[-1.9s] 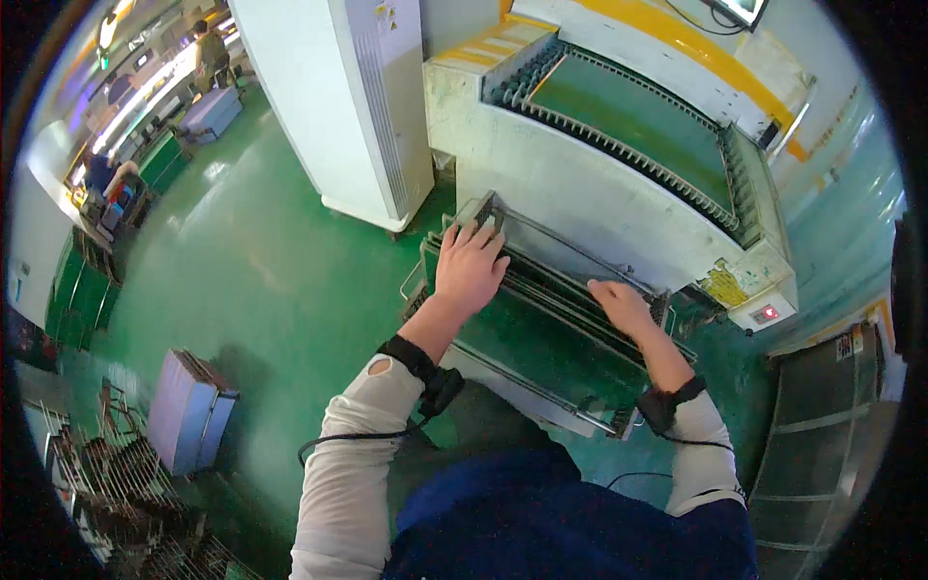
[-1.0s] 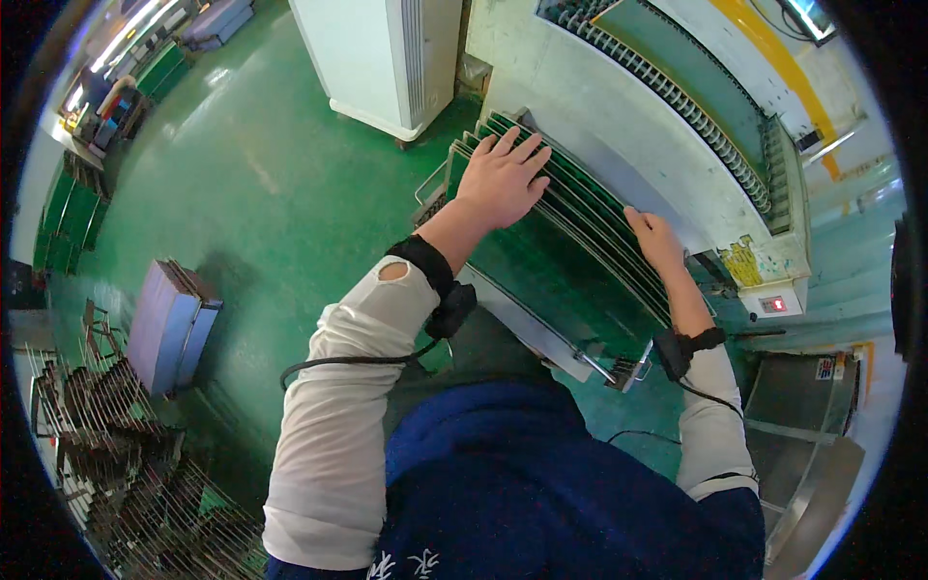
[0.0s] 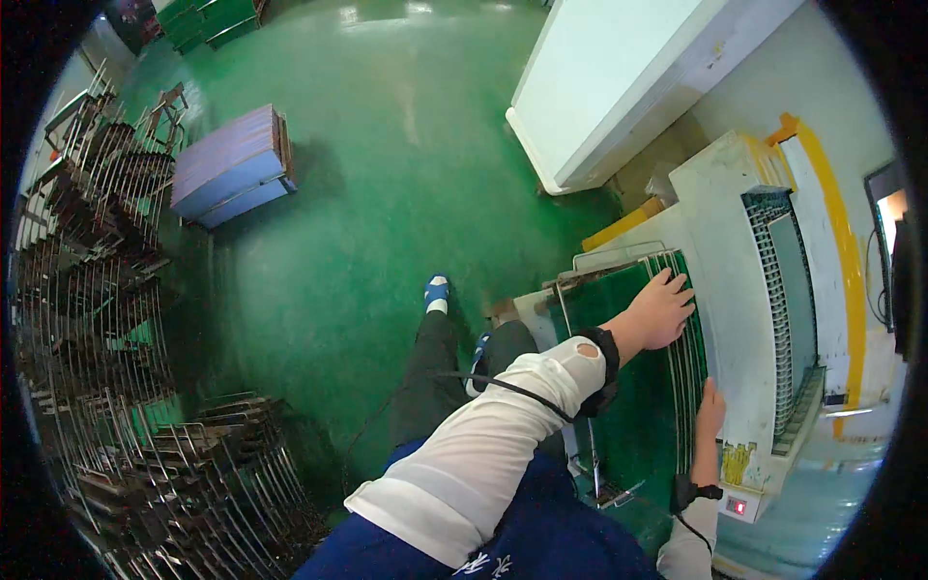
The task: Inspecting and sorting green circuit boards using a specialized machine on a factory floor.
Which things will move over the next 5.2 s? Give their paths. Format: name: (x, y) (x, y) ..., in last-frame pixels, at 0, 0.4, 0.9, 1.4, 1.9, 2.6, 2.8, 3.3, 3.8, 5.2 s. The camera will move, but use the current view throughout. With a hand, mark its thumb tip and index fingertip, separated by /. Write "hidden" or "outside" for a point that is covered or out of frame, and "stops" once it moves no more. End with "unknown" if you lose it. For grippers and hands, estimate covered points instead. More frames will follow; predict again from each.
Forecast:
green circuit board: (699, 355) (693, 345) (679, 339) (675, 341) (677, 342) stops
left hand: (681, 327)/(690, 307) (675, 322)/(686, 302) (670, 316)/(687, 299) (659, 309)/(676, 295) (658, 312)/(675, 298) (660, 313)/(677, 297) (659, 314)/(676, 299) (661, 314)/(678, 299) (661, 314)/(678, 298) (663, 321)/(673, 309)
right hand: (709, 381)/(704, 401) (703, 376)/(699, 395) (688, 372)/(684, 391) (684, 371)/(682, 391) (683, 376)/(681, 395) (682, 377)/(682, 398) (683, 379)/(683, 402) (684, 378)/(685, 403) (686, 379)/(682, 398) (679, 375)/(685, 383)

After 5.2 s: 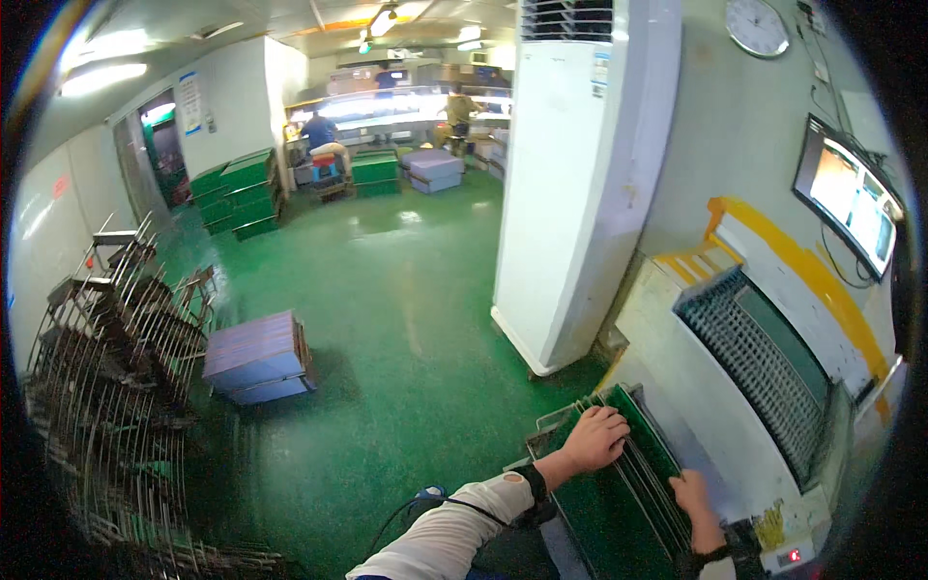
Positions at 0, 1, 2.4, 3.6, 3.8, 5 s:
green circuit board: (655, 454) (785, 355) (775, 371) (762, 359) stops
right hand: (668, 482)/(679, 486) (770, 412)/(767, 412) (742, 407)/(730, 411) (655, 481)/(658, 491) (662, 478)/(666, 489) (669, 476)/(680, 492)

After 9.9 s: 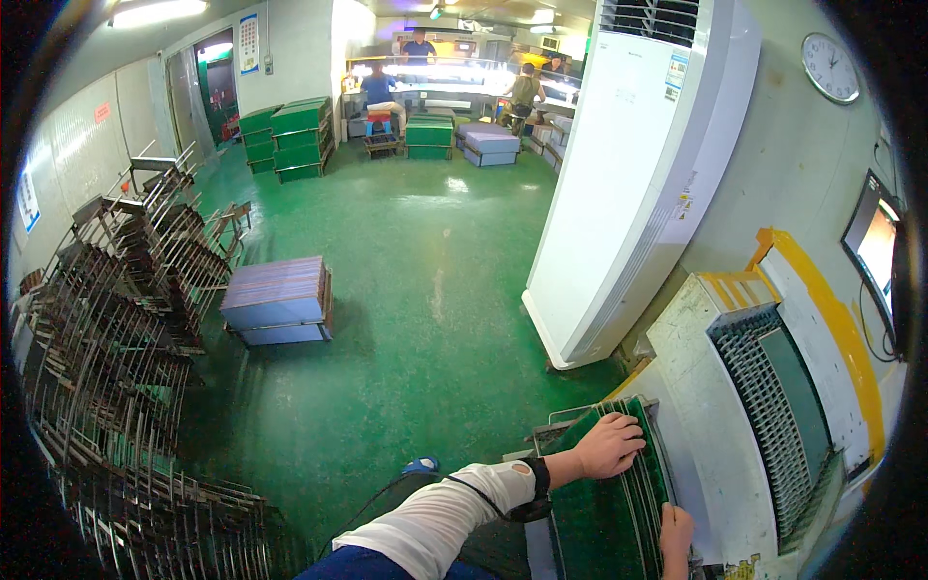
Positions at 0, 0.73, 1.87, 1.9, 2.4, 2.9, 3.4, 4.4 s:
green circuit board: (658, 476) (665, 478) (662, 479) (662, 479) (664, 478) (663, 474) (688, 462) (784, 415)
left hand: (630, 457)/(643, 442) (654, 482)/(647, 470) (653, 491)/(634, 481) stops
right hand: (667, 506)/(669, 522) (668, 503)/(670, 520) (664, 505)/(667, 522) (664, 505)/(667, 522) (663, 507)/(670, 521) (661, 510)/(670, 519) (710, 494)/(720, 499) (774, 464)/(772, 465)

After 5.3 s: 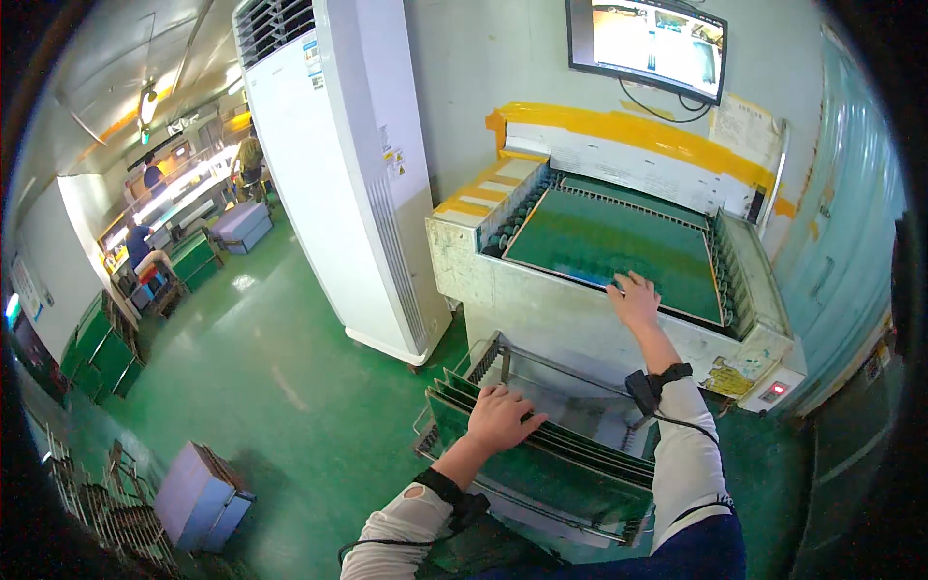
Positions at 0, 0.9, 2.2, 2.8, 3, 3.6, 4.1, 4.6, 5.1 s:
green circuit board: (616, 249) (626, 247) (555, 261) stops
green circuit board: (554, 426) (554, 426) (554, 426) (532, 422) stops
left hand: (544, 417)/(526, 415) (542, 419)/(526, 412) (545, 415)/(537, 398) stops
right hand: (610, 290)/(617, 278) (615, 291)/(625, 274) (562, 415)/(574, 420) stops

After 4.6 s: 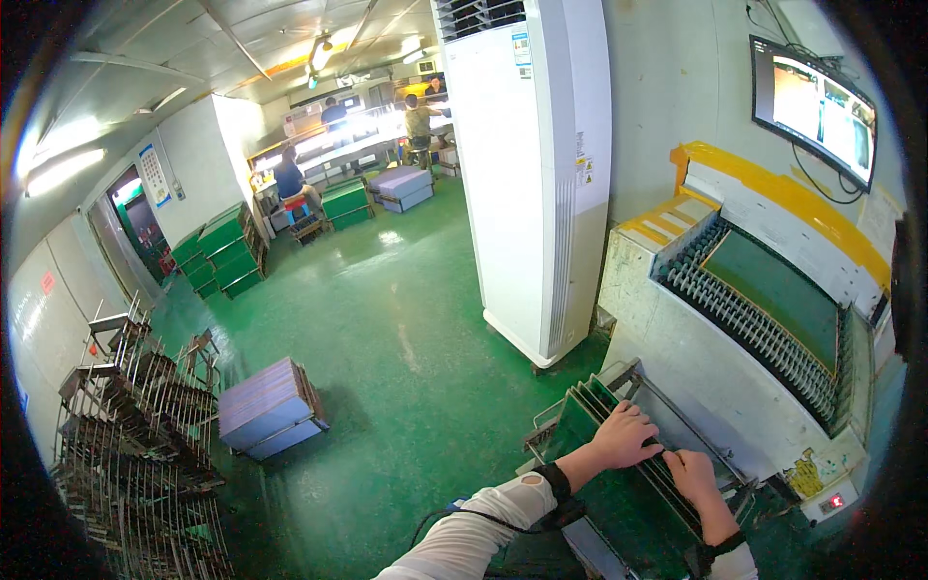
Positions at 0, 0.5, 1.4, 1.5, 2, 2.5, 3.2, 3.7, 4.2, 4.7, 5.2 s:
left hand: (658, 448)/(651, 435) (658, 448)/(652, 434) (659, 448)/(651, 435) (658, 448)/(651, 434) (658, 448)/(652, 434) (657, 450)/(663, 417) (658, 452)/(650, 432) (663, 454)/(639, 446) stops
right hand: (665, 456)/(675, 467) (666, 456)/(674, 467) (667, 455)/(675, 466) (666, 456)/(675, 467) (666, 456)/(675, 465) (666, 459)/(679, 467) (668, 456)/(682, 463) (670, 458)/(679, 463) (671, 457)/(680, 462) (671, 463)/(678, 464) (683, 454)/(694, 454)

